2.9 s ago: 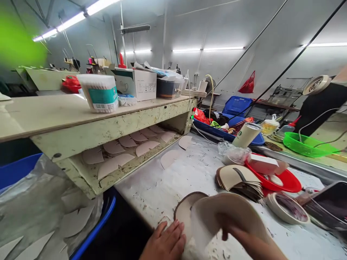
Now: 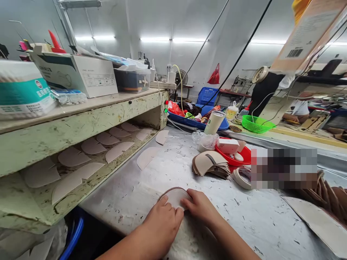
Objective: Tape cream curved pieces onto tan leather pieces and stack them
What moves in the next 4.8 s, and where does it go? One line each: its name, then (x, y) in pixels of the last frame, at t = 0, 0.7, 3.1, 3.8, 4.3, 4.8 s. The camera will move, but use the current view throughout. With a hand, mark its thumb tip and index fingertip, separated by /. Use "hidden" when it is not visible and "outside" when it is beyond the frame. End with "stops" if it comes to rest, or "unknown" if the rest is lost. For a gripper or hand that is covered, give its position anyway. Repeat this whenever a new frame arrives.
tan leather piece: (173, 190) (176, 190) (168, 210) hidden hidden hidden
thin white tape roll: (244, 176) (244, 176) (244, 176) (247, 166) (251, 228) (251, 248)
left hand: (173, 231)/(178, 216) (177, 232)/(181, 208) unknown
right hand: (184, 200)/(186, 203) (190, 200)/(191, 193) (176, 197)/(172, 180) (251, 173)/(247, 173) (230, 215)/(229, 210) (213, 227)/(213, 229)

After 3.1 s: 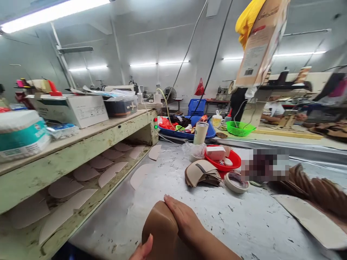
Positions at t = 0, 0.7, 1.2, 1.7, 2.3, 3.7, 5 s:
cream curved piece: hidden hidden hidden hidden (179, 229) (182, 226) (189, 233)
tan leather piece: (160, 230) hidden hidden hidden (183, 219) (185, 215) (192, 225)
thin white tape roll: (237, 180) (235, 171) (247, 237) (244, 258) outside (221, 250) outside
right hand: (169, 215)/(162, 197) (238, 179)/(234, 179) (224, 225)/(223, 221) (204, 241)/(206, 243) outside (197, 245)/(193, 247) (203, 248)/(202, 251)

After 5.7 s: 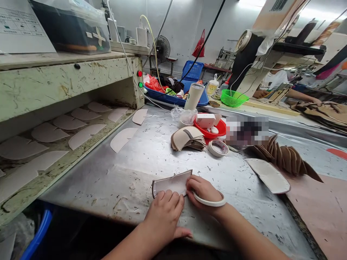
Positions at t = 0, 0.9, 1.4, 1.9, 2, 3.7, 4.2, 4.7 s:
cream curved piece: (172, 186) (176, 182) (175, 179) (174, 175) (173, 174) (207, 178) (255, 160) (259, 164)
tan leather piece: (172, 181) (170, 179) (171, 176) (169, 173) (168, 172) (204, 173) (260, 160) (262, 165)
thin white tape roll: (209, 200) (216, 207) (218, 194) (218, 181) (218, 181) (240, 174) (288, 181) (234, 168)
left hand: (191, 238)/(182, 197) (195, 244)/(185, 200) (205, 239)/(191, 197) (207, 221)/(196, 190) (207, 220)/(196, 190) unknown
right hand: (190, 191)/(188, 192) (195, 198)/(193, 196) (199, 189)/(198, 191) (205, 183)/(203, 183) (205, 182)/(203, 184) (228, 170)/(224, 161) (268, 161)/(269, 161) (221, 172)/(215, 165)

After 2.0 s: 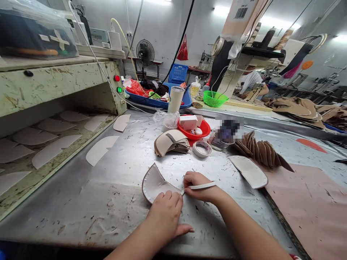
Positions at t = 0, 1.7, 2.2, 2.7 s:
cream curved piece: (157, 185) (191, 185) (236, 160) (238, 164)
tan leather piece: (152, 183) (187, 180) (240, 160) (242, 165)
thin white tape roll: (201, 186) (222, 177) (265, 179) (217, 171)
right hand: (189, 189)/(187, 192) (211, 174)/(206, 166) (246, 160)/(248, 160) (205, 176)/(199, 170)

